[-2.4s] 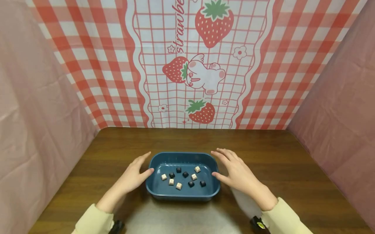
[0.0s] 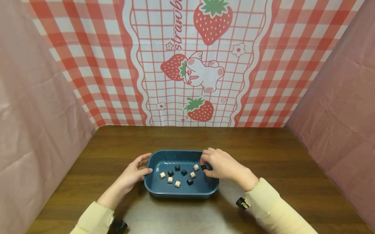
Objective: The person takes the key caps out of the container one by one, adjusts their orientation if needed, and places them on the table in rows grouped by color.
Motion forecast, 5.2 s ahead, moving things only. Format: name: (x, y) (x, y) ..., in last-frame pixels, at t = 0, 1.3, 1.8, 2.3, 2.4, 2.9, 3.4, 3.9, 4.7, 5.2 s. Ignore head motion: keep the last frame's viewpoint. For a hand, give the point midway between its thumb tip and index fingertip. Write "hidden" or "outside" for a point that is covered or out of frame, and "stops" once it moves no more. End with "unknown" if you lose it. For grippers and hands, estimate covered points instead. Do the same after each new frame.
black keycap: (204, 167) (226, 147) stops
right hand: (207, 168) (230, 148) (228, 147) (228, 148) (228, 147) (226, 141) (221, 139) (210, 147) (193, 174) (193, 179)

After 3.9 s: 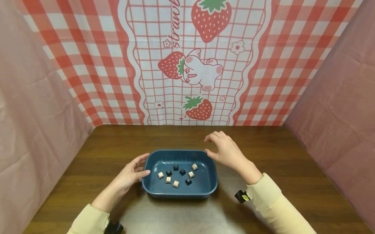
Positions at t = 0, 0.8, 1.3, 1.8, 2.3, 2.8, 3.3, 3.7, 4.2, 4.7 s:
black keycap: (188, 181) (188, 181) (189, 180) (189, 181) (190, 179) (193, 170) (206, 155) (216, 146) (223, 143) (229, 144)
right hand: (208, 146) (191, 174) (191, 179) (192, 181) (191, 179) (197, 171) (208, 156) (219, 147) (226, 144) (231, 145)

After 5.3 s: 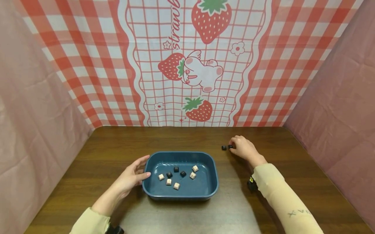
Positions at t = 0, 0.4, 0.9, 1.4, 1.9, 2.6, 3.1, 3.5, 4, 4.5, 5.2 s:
right hand: (233, 148) (234, 148) (232, 146) (226, 144) (218, 145) (202, 154) (192, 163) (186, 169) (185, 173) (186, 174) (188, 171)

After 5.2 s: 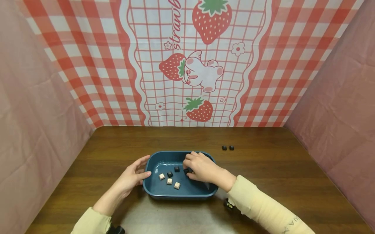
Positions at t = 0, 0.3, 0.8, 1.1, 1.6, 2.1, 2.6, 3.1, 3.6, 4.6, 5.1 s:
black keycap: (187, 171) (189, 167) (197, 158) (203, 153) (217, 145) (229, 139) (236, 136) (241, 138) (240, 143) (239, 147) hidden
right hand: (189, 171) (192, 167) (200, 160) (207, 154) (220, 146) (231, 140) (239, 137) (244, 138) (243, 144) (241, 146) (237, 144)

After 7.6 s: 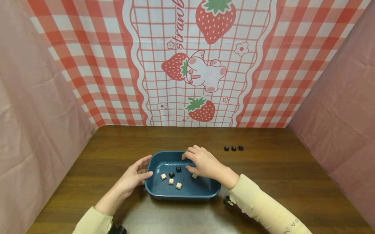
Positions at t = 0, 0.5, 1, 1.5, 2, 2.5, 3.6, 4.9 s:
black keycap: (179, 169) (179, 169) (179, 169) (182, 174) (183, 174) (188, 170) (212, 152) (241, 140)
right hand: (188, 163) (183, 171) (183, 171) (184, 175) (186, 174) (190, 171) (215, 152) (244, 142)

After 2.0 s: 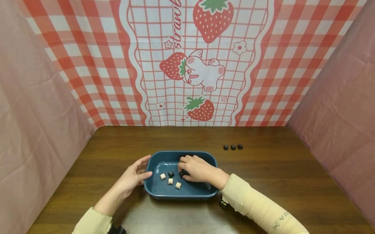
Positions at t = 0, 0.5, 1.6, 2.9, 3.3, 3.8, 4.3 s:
black keycap: (182, 174) (187, 170) (211, 152) (240, 139) (247, 139) (250, 142) (248, 145)
right hand: (185, 174) (189, 170) (214, 152) (243, 141) (249, 140) (252, 143) (251, 146)

